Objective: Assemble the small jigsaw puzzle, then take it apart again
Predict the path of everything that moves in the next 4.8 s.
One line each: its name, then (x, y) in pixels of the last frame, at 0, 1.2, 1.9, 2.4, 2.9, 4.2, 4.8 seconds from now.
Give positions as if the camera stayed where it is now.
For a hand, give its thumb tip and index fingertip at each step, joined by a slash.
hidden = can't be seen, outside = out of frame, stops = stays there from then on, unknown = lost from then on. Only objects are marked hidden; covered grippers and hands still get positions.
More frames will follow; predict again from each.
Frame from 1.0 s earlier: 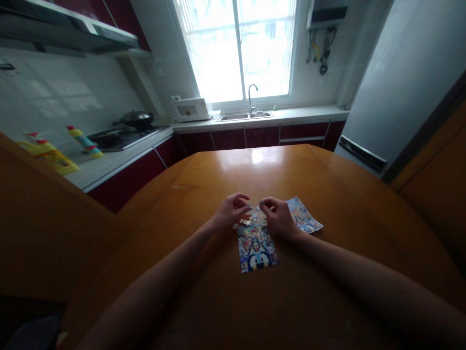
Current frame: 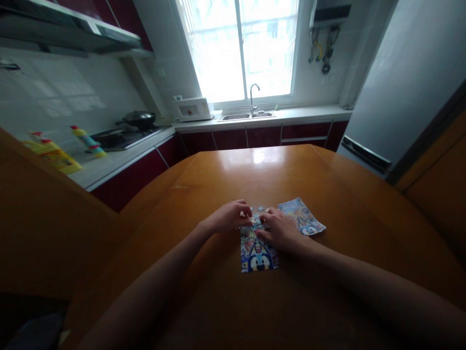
small cartoon jigsaw puzzle pieces: (258, 244) (253, 236) stops
left hand: (251, 221)/(251, 218) (246, 215)/(253, 217) (245, 209)/(249, 210) (256, 211)/(257, 208) (253, 216)/(252, 215) (257, 212)/(255, 214) (257, 209)/(257, 208)
right hand: (258, 230)/(260, 223) (261, 218)/(255, 219) (264, 211)/(257, 210) (260, 210)/(259, 213) (261, 216)/(258, 213) (265, 209)/(262, 211) (261, 210)/(259, 209)

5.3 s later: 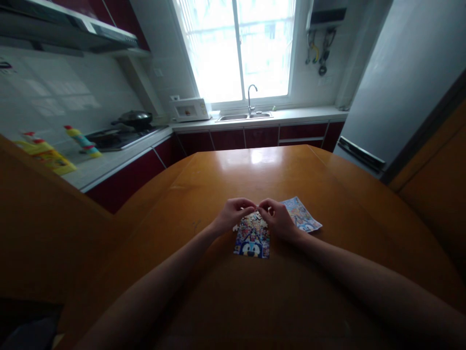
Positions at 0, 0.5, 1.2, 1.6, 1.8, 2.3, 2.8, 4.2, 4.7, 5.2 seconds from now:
left hand: (256, 209)/(255, 209) (251, 201)/(251, 206) (247, 231)/(249, 223) (243, 239)/(245, 227) (243, 236)/(245, 227) (248, 224)/(247, 229) (252, 225)/(253, 225) (251, 216)/(253, 216) (252, 237)/(253, 229) (247, 236)/(246, 235)
right hand: (259, 209)/(259, 212) (260, 209)/(260, 212) (267, 225)/(269, 223) (267, 215)/(265, 217) (264, 214)/(262, 218) (256, 225)/(254, 226) (253, 224)/(253, 227) (267, 210)/(260, 210) (265, 237)/(267, 229) (260, 225)/(258, 228)

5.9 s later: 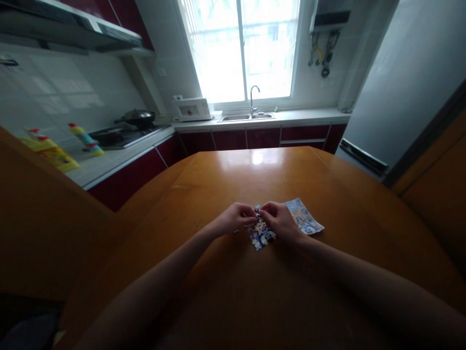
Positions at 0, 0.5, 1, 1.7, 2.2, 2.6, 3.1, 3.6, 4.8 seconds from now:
left hand: (259, 221)/(256, 223) (258, 212)/(256, 214) (255, 212)/(255, 213) (256, 238)/(253, 235) (248, 238)/(253, 235) (254, 235)/(252, 233) (256, 234)/(254, 235) (250, 216)/(256, 219) unknown
right hand: (259, 213)/(260, 215) (260, 211)/(260, 213) (263, 210)/(262, 211) (271, 219)/(267, 215) (275, 240)/(272, 231) (274, 237)/(270, 226) (270, 225)/(263, 226) (264, 213)/(259, 210) (268, 217)/(260, 217)

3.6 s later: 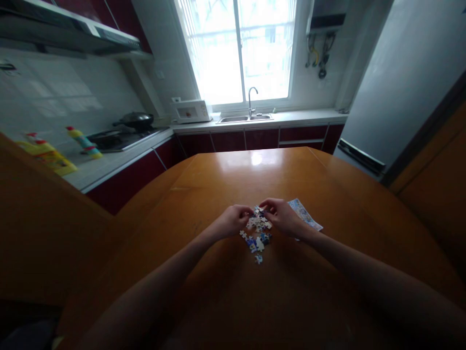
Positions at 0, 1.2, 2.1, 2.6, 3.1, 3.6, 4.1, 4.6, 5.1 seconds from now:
small cartoon jigsaw puzzle pieces: (257, 231) (260, 228) (257, 224) (255, 220) (255, 221) (255, 230) (256, 230) (254, 229) (262, 230)
puzzle reference picture sheet: (302, 215) (302, 215) (302, 215) (302, 215) (302, 215) (302, 215) (302, 215) (302, 215) (296, 223)
right hand: (264, 213)/(259, 211) (267, 218)/(259, 218) (268, 227)/(266, 229) (267, 235)/(264, 238) (265, 226)/(260, 230) (260, 222)/(255, 222) (258, 213)/(258, 216) (261, 213)/(258, 216) (277, 197)/(268, 196)

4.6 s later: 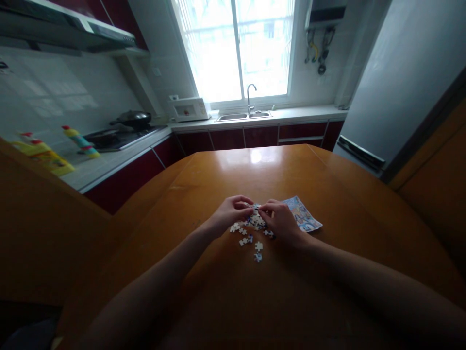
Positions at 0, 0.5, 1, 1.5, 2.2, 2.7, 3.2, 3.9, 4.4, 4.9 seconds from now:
small cartoon jigsaw puzzle pieces: (253, 227) (261, 228) (261, 222) (247, 212) (237, 221) (225, 224) (222, 221) (200, 233) stops
puzzle reference picture sheet: (301, 215) (294, 221) (292, 217) (300, 227) stops
left hand: (256, 211)/(254, 208) (261, 221)/(270, 212) (259, 231)/(269, 214) (267, 230)/(273, 217) (210, 208)/(218, 206) (231, 250)/(244, 236) (253, 261)/(260, 226) (201, 219)/(201, 203) (246, 242)/(253, 223) (238, 225)/(239, 208)
right hand: (260, 212)/(258, 214) (276, 195)/(267, 195) (295, 218)/(285, 214) (301, 242)/(292, 231) (230, 224)/(245, 207) (236, 193)/(232, 198) (256, 186)/(252, 191) (196, 217)/(207, 207) (256, 179)/(249, 182) (300, 217)/(296, 205)

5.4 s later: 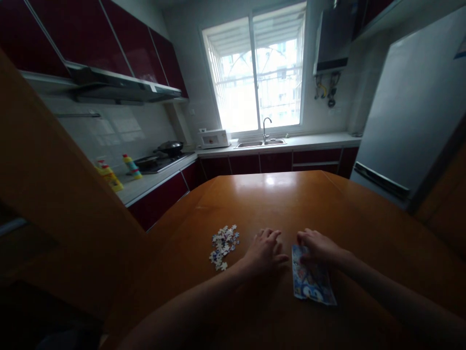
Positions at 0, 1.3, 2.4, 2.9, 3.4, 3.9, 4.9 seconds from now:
puzzle reference picture sheet: (312, 275) (200, 243) (200, 243) (199, 245) (199, 242) (267, 235) (345, 219)
left hand: (286, 259)/(281, 233) (281, 245)/(277, 225) (254, 221)/(253, 209) (202, 241)/(201, 230) (202, 232)/(201, 224) (263, 215)/(259, 215) (281, 231)/(280, 225)
right hand: (301, 255)/(299, 244) (295, 240)/(294, 225) (292, 247)/(290, 231) (292, 247)/(291, 232) (293, 247)/(291, 232) (291, 243)/(291, 240) (352, 220)/(349, 217)

